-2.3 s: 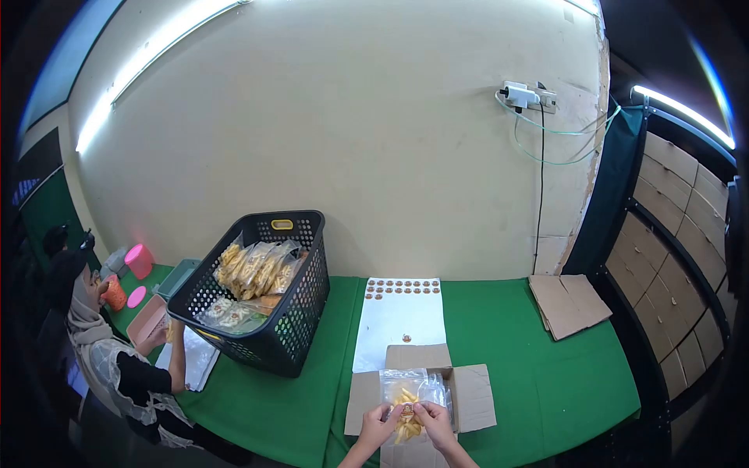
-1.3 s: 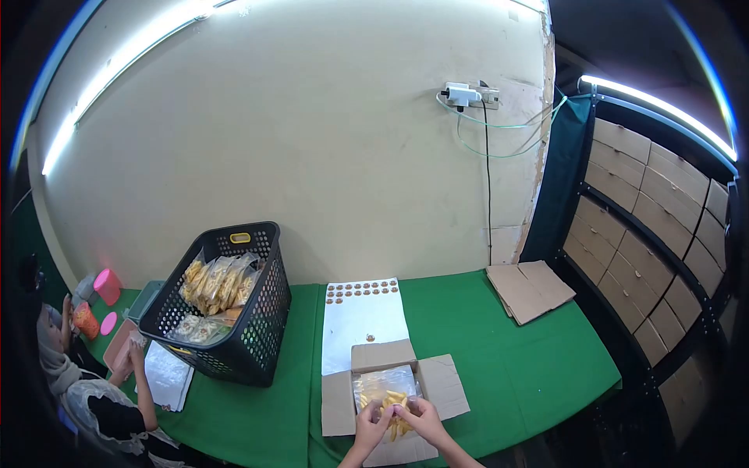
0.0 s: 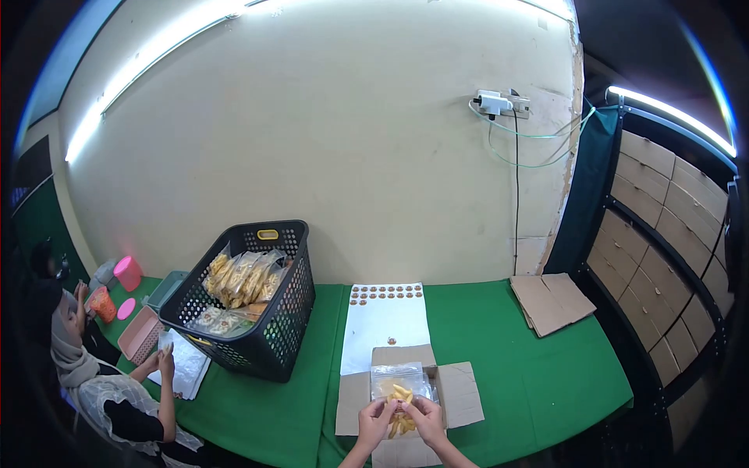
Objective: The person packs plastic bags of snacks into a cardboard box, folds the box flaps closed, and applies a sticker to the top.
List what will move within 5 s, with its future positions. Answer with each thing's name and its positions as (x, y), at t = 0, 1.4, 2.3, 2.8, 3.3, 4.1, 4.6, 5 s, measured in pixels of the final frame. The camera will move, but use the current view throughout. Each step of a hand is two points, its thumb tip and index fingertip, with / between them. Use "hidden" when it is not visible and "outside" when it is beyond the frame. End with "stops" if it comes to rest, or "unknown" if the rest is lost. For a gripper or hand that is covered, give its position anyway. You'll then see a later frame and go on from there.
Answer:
clear bag of yellow snack sticks: (399, 404) (387, 393) (385, 398) (393, 402) (396, 403) (359, 413) (374, 412) (402, 402)
left hand: (394, 401)/(397, 400) (383, 400)/(383, 400) (381, 394)/(376, 405) (389, 399)/(388, 402) (383, 399)/(385, 397) (368, 392)/(365, 398) (368, 392)/(366, 386) (394, 402)/(397, 397)
right hand: (403, 402)/(402, 404) (389, 402)/(389, 398) (386, 396)/(389, 402) (400, 396)/(395, 397) (413, 387)/(428, 373) (381, 405)/(390, 411) (393, 413)/(397, 420) (405, 400)/(414, 391)

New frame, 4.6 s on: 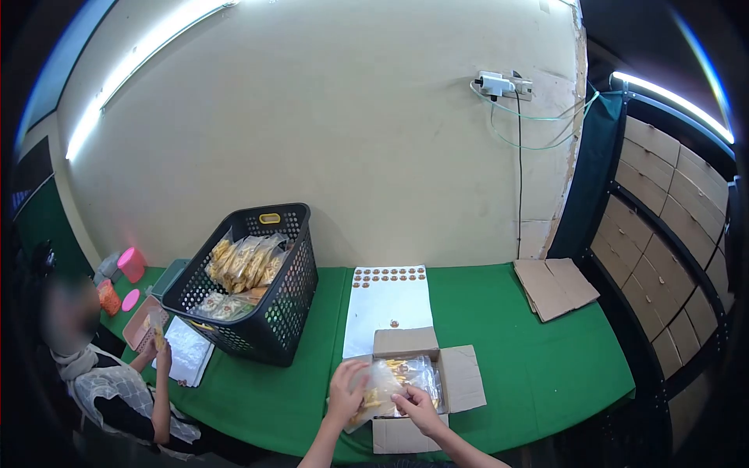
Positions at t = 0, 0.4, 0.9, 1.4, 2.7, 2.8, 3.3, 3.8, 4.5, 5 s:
clear bag of yellow snack sticks: (374, 394) (409, 380) (363, 379) (369, 384) (404, 384) (403, 383) (403, 377) (406, 367) stops
left hand: (368, 374)/(366, 367) (394, 384)/(398, 379) (362, 362)/(362, 368) (366, 365)/(364, 358) (385, 398)/(373, 381) (390, 398)/(381, 380) (403, 401)/(396, 384) (386, 391)/(374, 375) (369, 359)/(373, 348) (378, 369)/(339, 365)
right hand: (394, 396)/(398, 404) (406, 381)/(415, 372) (379, 389)/(387, 390) (396, 388)/(393, 392) (422, 395)/(439, 377) (421, 395)/(432, 376) (407, 401)/(414, 384) (431, 393)/(432, 386) (448, 399)/(453, 387) (447, 398)/(452, 387)

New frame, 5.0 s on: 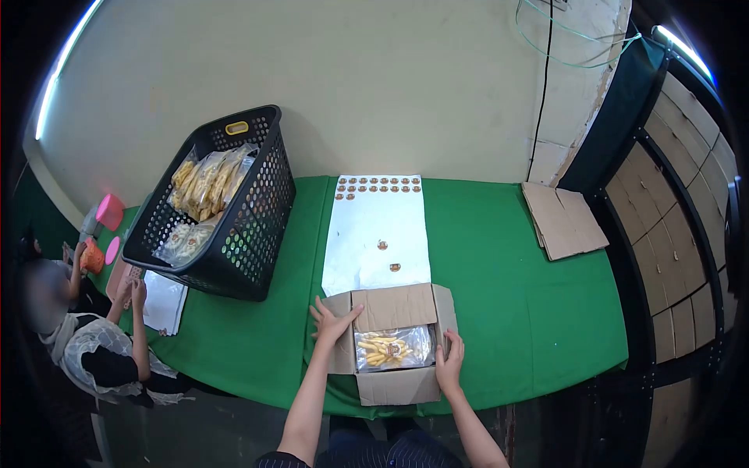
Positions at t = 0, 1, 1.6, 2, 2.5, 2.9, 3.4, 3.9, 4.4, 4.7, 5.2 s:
brown cardboard box: (394, 336) (392, 337) (397, 337) (398, 335) (398, 328) (400, 328) (399, 328) (396, 330) (394, 327) (396, 328) (368, 347)
left hand: (361, 308)/(316, 300) (357, 319)/(316, 297) (386, 365)/(393, 344) (358, 384)/(377, 360) (401, 348)/(405, 313) (417, 328)/(410, 286) (411, 319)/(407, 298) (394, 312)/(391, 301) (407, 318)/(406, 305) (410, 321)/(410, 309) (360, 329)/(351, 307)
right hand: (442, 349)/(448, 335) (430, 330)/(425, 312) (450, 330)/(445, 319) (451, 327)/(459, 317) (459, 306)/(469, 286) (444, 307)/(445, 276) (452, 309)/(444, 280) (400, 318)/(406, 300) (429, 323)/(438, 306) (417, 308)/(439, 299) (397, 332)/(413, 320)

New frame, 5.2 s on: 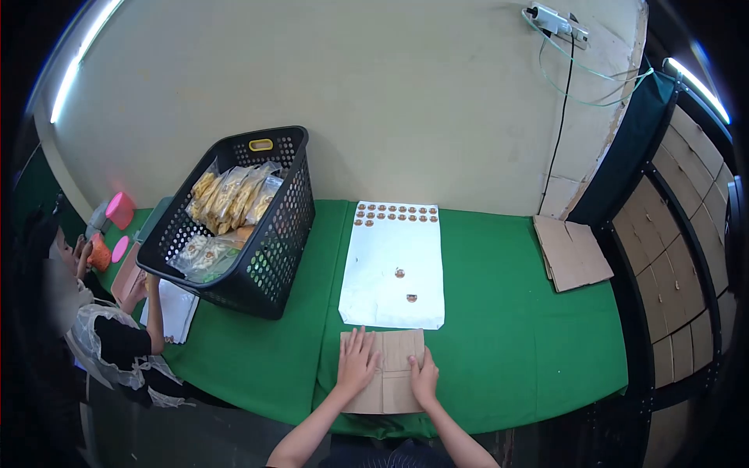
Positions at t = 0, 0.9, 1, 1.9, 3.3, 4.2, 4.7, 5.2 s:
small round brown sticker: (369, 222) (369, 222) (369, 222) (369, 222) (371, 223) (387, 318) (373, 352) (373, 352)
left hand: (379, 354)/(371, 333) (370, 323)/(366, 316) (370, 323)/(365, 316) (370, 314)/(365, 306) (373, 318)/(367, 308) (367, 318)/(366, 314) stops
right hand: (413, 358)/(428, 347) (386, 350)/(389, 341) (386, 351)/(387, 344) (370, 242)/(371, 240) (366, 231)/(372, 224) (391, 320)/(394, 316) (379, 354)/(391, 347) (373, 362)/(373, 352)

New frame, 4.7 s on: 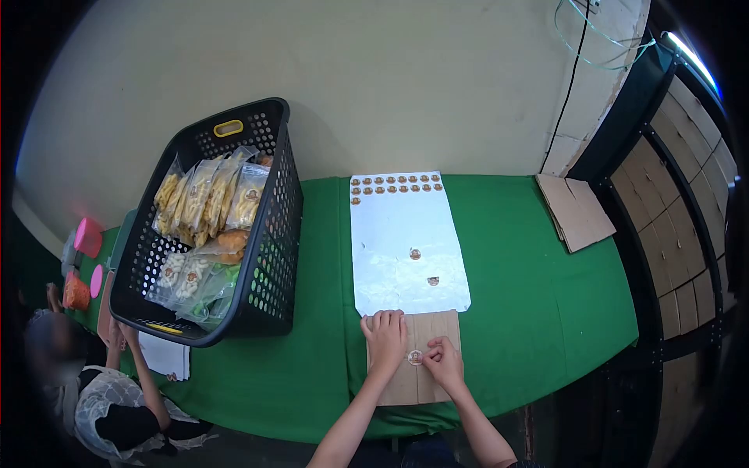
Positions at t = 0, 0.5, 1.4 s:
right hand: (422, 357)/(432, 346) (418, 367)/(416, 357) (404, 389)/(415, 362)

